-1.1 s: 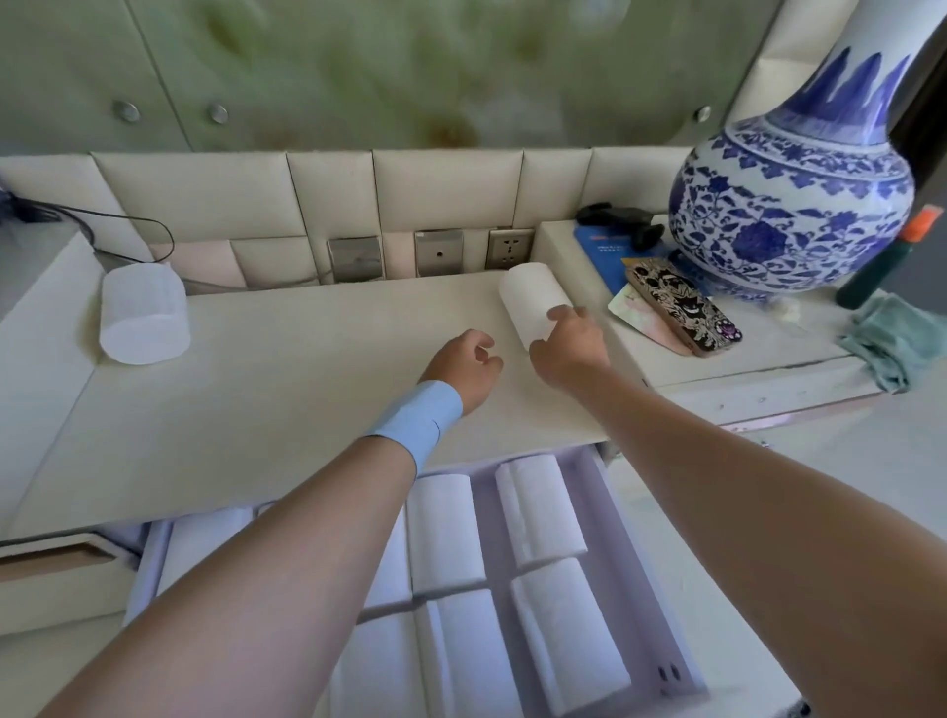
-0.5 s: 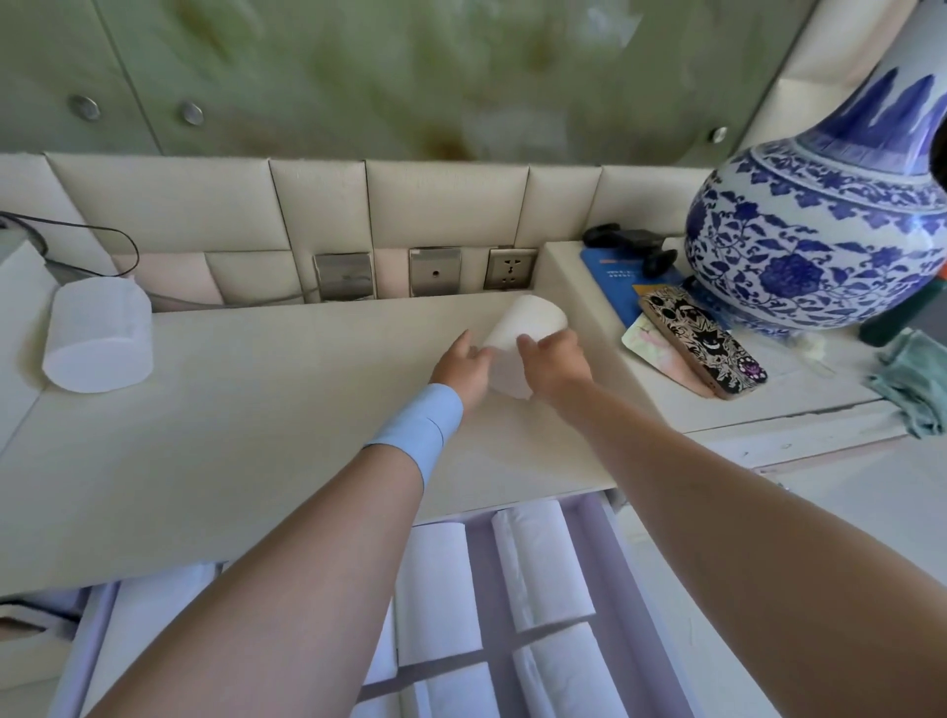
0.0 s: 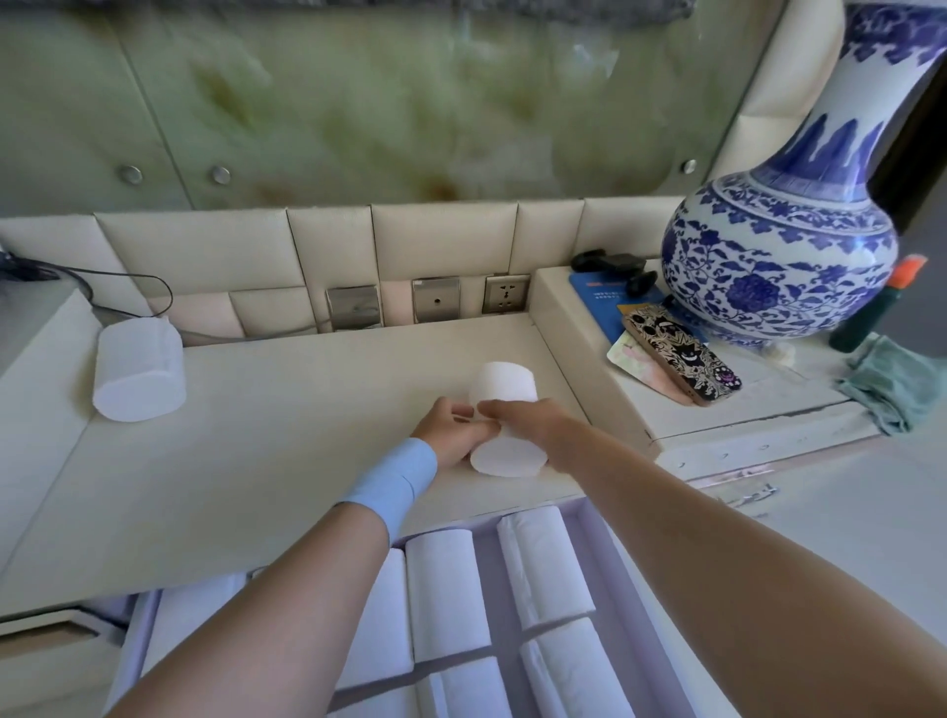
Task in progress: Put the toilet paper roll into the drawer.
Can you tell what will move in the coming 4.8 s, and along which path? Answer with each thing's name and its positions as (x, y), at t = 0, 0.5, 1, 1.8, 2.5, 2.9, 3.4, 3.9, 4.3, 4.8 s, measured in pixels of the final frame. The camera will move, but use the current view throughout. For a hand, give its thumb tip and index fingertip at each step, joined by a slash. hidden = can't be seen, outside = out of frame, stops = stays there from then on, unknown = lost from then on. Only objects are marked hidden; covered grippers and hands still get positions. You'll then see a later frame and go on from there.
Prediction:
white toilet paper roll: (507, 417) (583, 559) (572, 573) (576, 561) stops
white toilet paper roll: (139, 369) (139, 369) (139, 369) (139, 369) (139, 369) (139, 369) (139, 369) (139, 369) (125, 367) (216, 401)
left hand: (500, 426)/(476, 417) (528, 577)/(536, 572) (514, 586)/(529, 559) (542, 598)/(539, 564) (537, 668)/(554, 588) (534, 674)/(549, 585) (513, 583)/(519, 571) (202, 439)/(200, 417) (132, 398)/(95, 375) (183, 409)/(176, 407)
right hand: (479, 407)/(514, 417) (551, 577)/(574, 542) (552, 589)/(561, 566) (551, 567)/(606, 522) (583, 620)/(594, 512) (586, 593)/(574, 518) (537, 560)/(529, 528) (267, 439)/(260, 421) (175, 415)/(184, 365) (210, 387)/(236, 416)

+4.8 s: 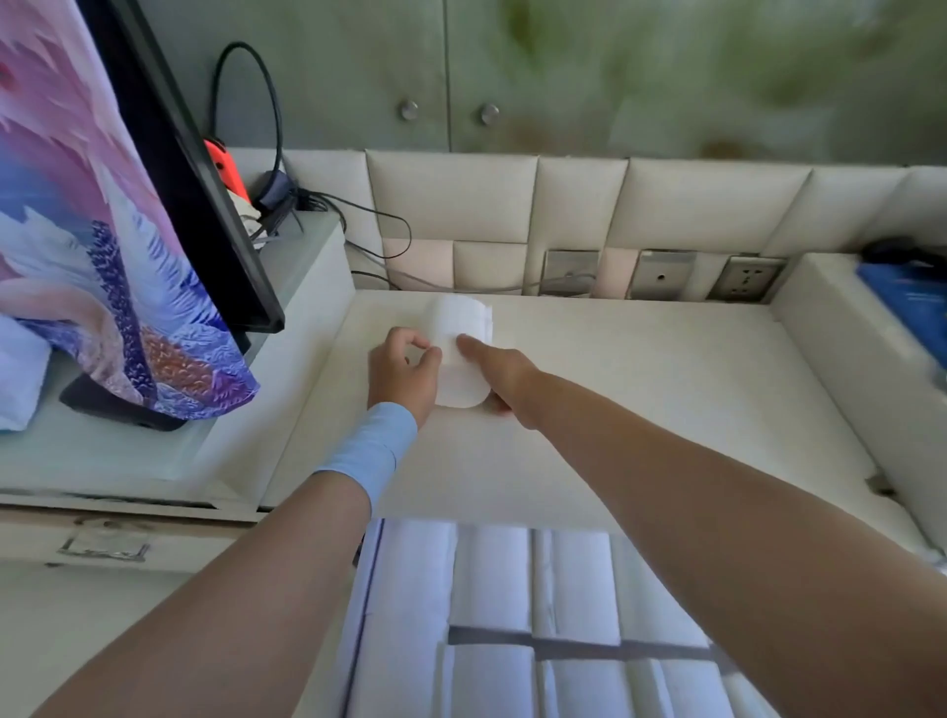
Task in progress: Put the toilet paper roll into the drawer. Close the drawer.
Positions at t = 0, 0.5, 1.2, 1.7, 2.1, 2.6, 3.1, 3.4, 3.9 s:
white toilet paper roll: (460, 349) (722, 484) outside outside outside outside outside outside hidden
white drawer with metal knob: (570, 644) (570, 644) (570, 644) (570, 644) (570, 644) (570, 644) (605, 611) (594, 576) (596, 558)
left hand: (435, 352)/(429, 348) (702, 512)/(663, 453) outside outside outside outside outside/(675, 605) (549, 665)/(535, 495) (527, 550)/(503, 484)
right hand: (460, 334)/(467, 367) (687, 468)/(671, 472) outside outside outside outside outside/(723, 587) (734, 670)/(712, 520) (704, 568)/(692, 497)

